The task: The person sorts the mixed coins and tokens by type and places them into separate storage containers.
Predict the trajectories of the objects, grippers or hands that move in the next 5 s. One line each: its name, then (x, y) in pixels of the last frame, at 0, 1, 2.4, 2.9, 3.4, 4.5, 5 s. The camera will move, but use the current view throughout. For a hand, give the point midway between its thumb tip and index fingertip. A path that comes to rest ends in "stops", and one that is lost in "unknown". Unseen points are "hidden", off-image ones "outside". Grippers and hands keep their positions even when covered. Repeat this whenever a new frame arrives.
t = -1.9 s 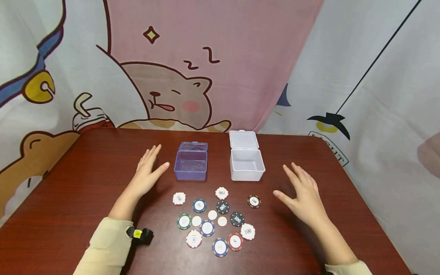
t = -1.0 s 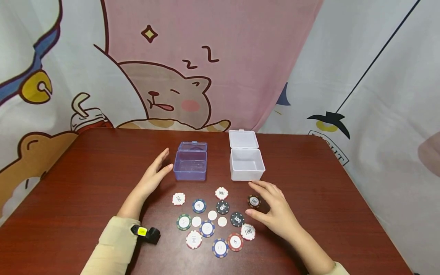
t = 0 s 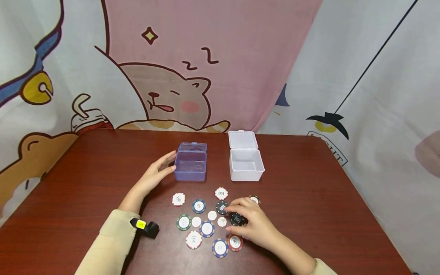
silver coin: (222, 222) (222, 222) (222, 223) (222, 223) (222, 221) (215, 206) (210, 197)
right hand: (230, 222) (228, 225) (225, 225) (226, 225) (226, 223) (219, 208) (213, 198)

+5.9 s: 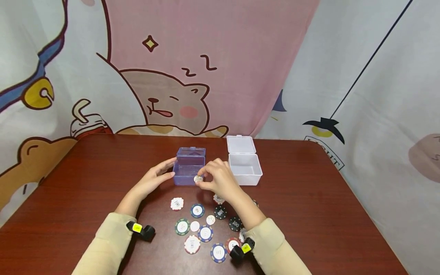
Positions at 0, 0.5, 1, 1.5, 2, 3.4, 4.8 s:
silver coin: (198, 180) (197, 169) (195, 167) (195, 168) (192, 182) stops
right hand: (202, 180) (200, 170) (198, 167) (199, 169) (198, 168) (204, 191) (214, 222)

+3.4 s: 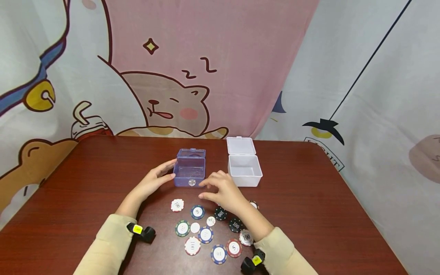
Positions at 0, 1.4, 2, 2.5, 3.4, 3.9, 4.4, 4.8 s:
silver coin: (211, 222) (211, 221) (211, 223) (211, 221) (209, 215) (207, 207) (205, 195) (202, 188)
right hand: (204, 192) (215, 223) (215, 225) (216, 224) (217, 214) (215, 206) (213, 195) (210, 187)

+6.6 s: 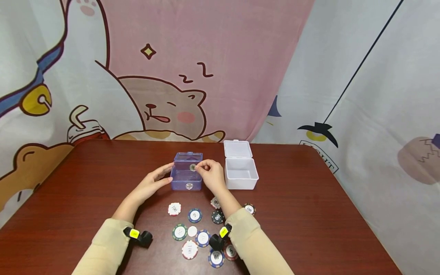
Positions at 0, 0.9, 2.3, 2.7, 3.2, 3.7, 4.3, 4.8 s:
silver coin: (193, 167) hidden (179, 180) stops
right hand: (201, 168) (201, 167) (192, 200) (193, 212) (194, 224) (194, 230) stops

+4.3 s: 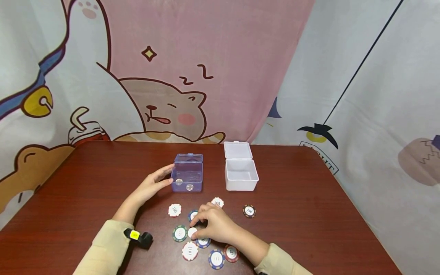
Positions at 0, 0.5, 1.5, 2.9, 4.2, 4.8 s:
silver coin: (192, 233) (193, 233) (193, 233) (194, 202) (194, 174) (193, 169)
right hand: (194, 234) (195, 234) (196, 231) (201, 200) (201, 173) (201, 168)

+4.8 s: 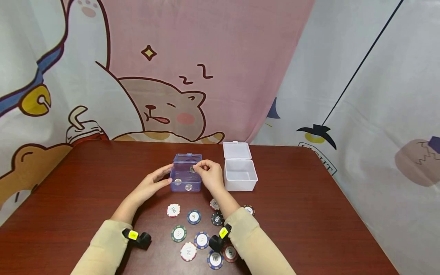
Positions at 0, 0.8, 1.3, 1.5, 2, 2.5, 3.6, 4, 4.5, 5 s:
silver coin: (192, 169) (192, 170) (195, 179) stops
right hand: (200, 168) (199, 168) (198, 167) (198, 167) (198, 168) (199, 169) (213, 166) (224, 160) (243, 153) (256, 154)

